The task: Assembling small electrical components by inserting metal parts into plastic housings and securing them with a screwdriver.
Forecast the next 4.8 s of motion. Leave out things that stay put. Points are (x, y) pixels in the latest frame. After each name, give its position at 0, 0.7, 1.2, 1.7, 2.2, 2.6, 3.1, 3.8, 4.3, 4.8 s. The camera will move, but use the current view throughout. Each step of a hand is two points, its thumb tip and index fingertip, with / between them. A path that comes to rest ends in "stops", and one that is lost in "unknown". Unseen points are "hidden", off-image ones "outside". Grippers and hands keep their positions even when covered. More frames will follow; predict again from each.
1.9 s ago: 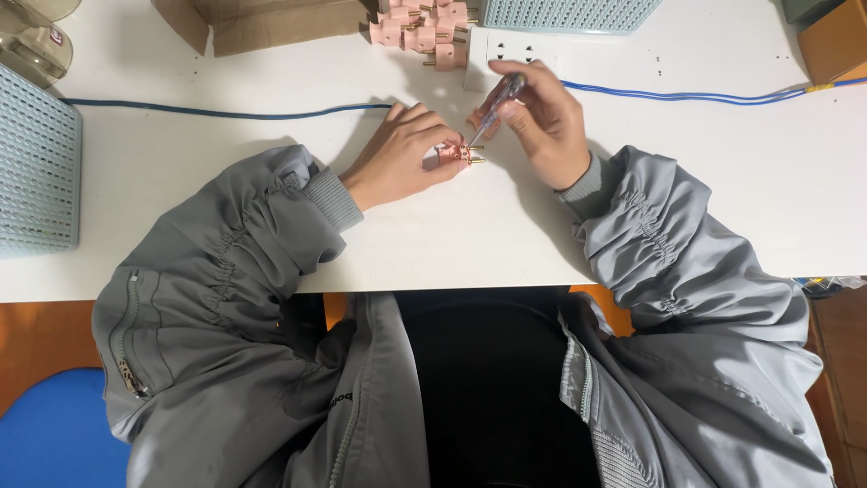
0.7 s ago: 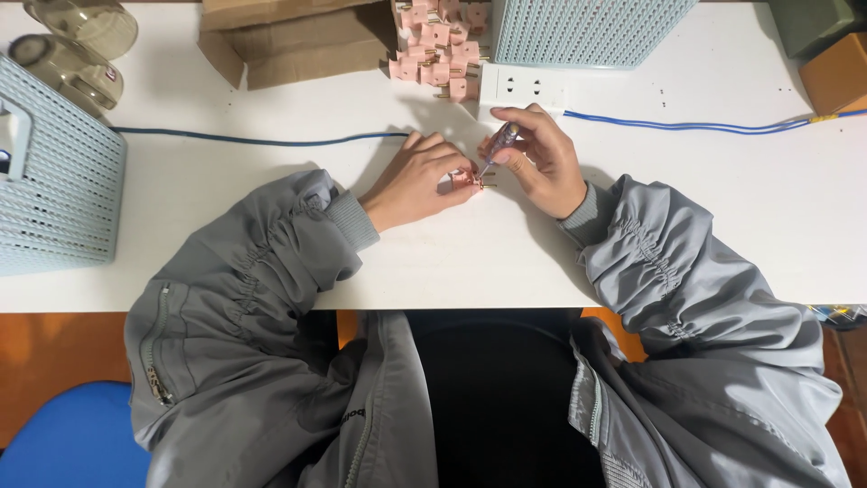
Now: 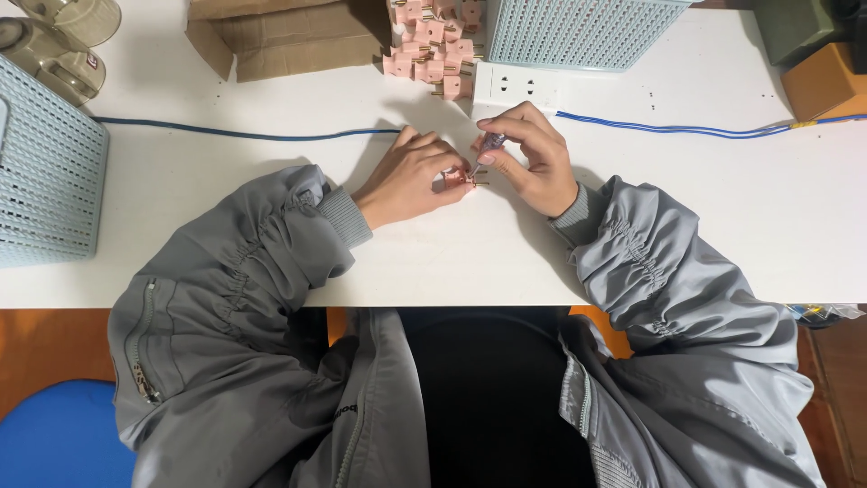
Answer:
clear-handled tester screwdriver: (488, 148) (483, 143) (485, 145) (521, 114) (514, 105) (511, 116) (504, 125) stops
left hand: (472, 188)/(461, 174) (472, 185)/(461, 173) (471, 184)/(461, 172) (455, 158)/(453, 139) (449, 151)/(446, 124) (414, 132)/(404, 123) (419, 130)/(409, 143) (438, 144)/(427, 157) (443, 154)/(431, 167) (448, 167)/(437, 170)
right hand: (485, 152)/(481, 121) (488, 148)/(481, 113) (484, 154)/(477, 112) (531, 116)/(539, 85) (530, 103)/(540, 96) (529, 122)/(524, 116) (516, 127)/(516, 120) (471, 140)/(472, 133) (469, 154)/(472, 148) (471, 164)/(474, 158)

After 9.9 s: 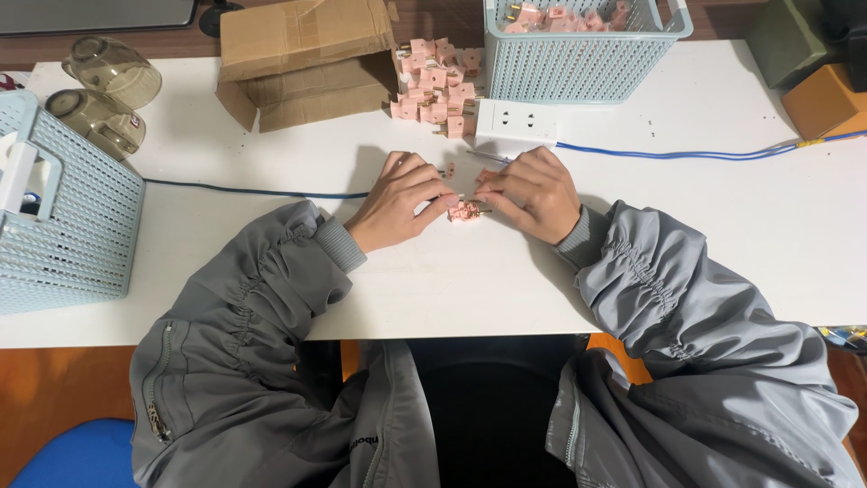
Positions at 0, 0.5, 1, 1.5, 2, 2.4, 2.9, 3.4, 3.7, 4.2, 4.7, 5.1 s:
left hand: (455, 199)/(446, 203) (455, 196)/(449, 197) (450, 193)/(442, 200) (449, 190)/(441, 195) (449, 187)/(442, 193) (449, 186)/(444, 188) (450, 188)/(443, 191) (449, 186)/(442, 193) (454, 202)/(434, 195) (455, 218)/(439, 209) stops
right hand: (475, 195)/(484, 191) (480, 187)/(486, 187) (477, 187)/(480, 172) (476, 189)/(478, 176) (470, 187)/(476, 184) (473, 184)/(472, 184) (477, 189)/(479, 179) (480, 184)/(483, 179) (484, 189)/(484, 178) (484, 208)/(493, 194) stops

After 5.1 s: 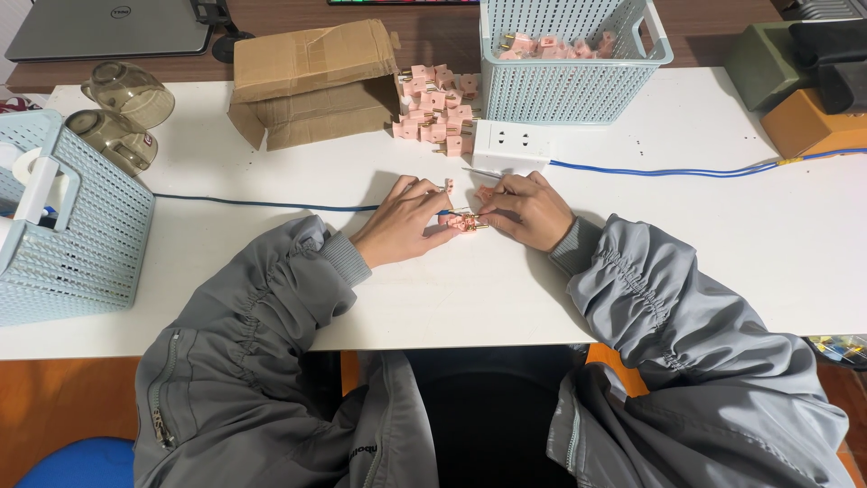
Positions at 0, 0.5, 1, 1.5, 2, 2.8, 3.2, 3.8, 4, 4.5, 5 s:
left hand: (455, 231)/(440, 223) (453, 232)/(439, 225) (456, 231)/(440, 224) (451, 229)/(437, 222) (455, 229)/(438, 223) (451, 228)/(433, 220) (450, 227)/(432, 221) (449, 227)/(433, 220) (450, 230)/(432, 219) (454, 210)/(437, 215) (454, 207)/(435, 213)

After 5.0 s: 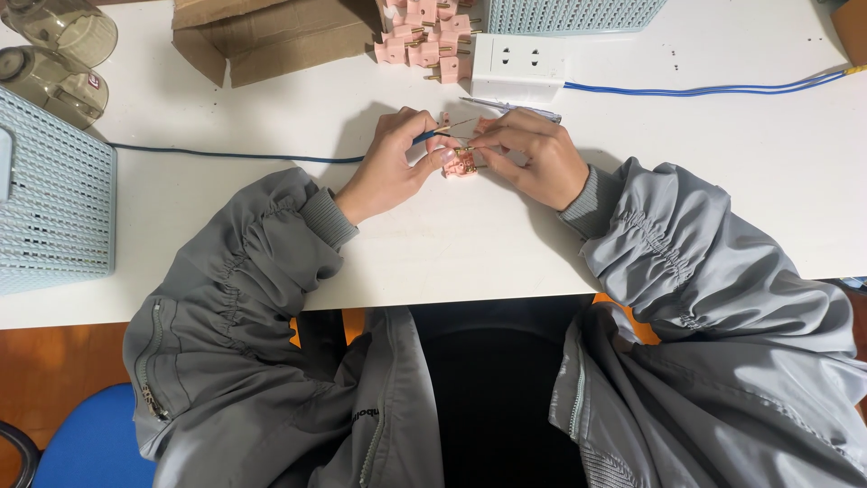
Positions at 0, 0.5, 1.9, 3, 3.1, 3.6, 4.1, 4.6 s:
brass plug pin: (467, 148) (466, 147) (485, 133) (480, 141) (479, 142) (468, 149) stops
left hand: (451, 149)/(429, 157) (449, 150)/(423, 161) (439, 137)/(427, 155) (443, 147)/(430, 166) (444, 148)/(430, 167) (446, 153)/(433, 167) (454, 192)/(454, 139) (449, 176)/(458, 146)
right hand: (477, 147)/(471, 143) (478, 146)/(474, 145) (483, 138)/(486, 128) (475, 143)/(478, 136) (474, 143)/(478, 135) (467, 147)/(469, 138) (461, 160)/(464, 150) (464, 159)/(466, 152)

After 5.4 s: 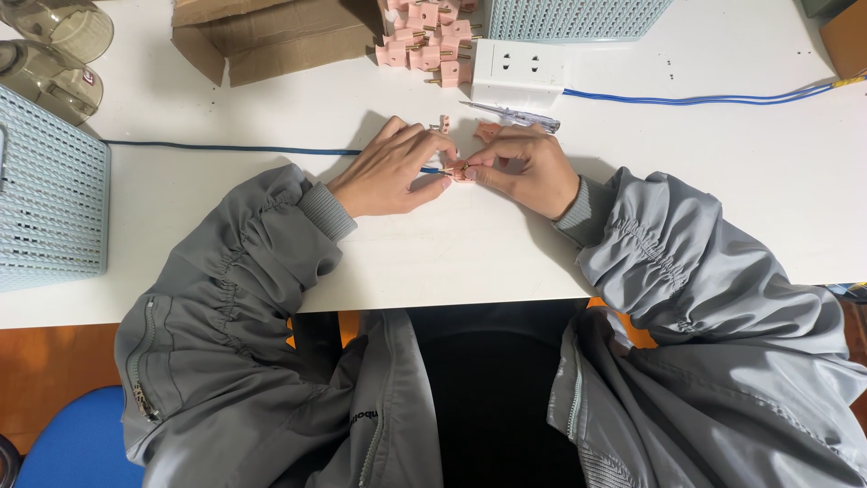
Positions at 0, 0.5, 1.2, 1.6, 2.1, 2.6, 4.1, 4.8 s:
right hand: (460, 172)/(463, 164) (467, 162)/(467, 157) (482, 164)/(481, 160) (482, 165)/(481, 159) (483, 162)/(482, 158) (483, 161)/(481, 156) (483, 163)/(476, 152) (482, 167)/(473, 164)

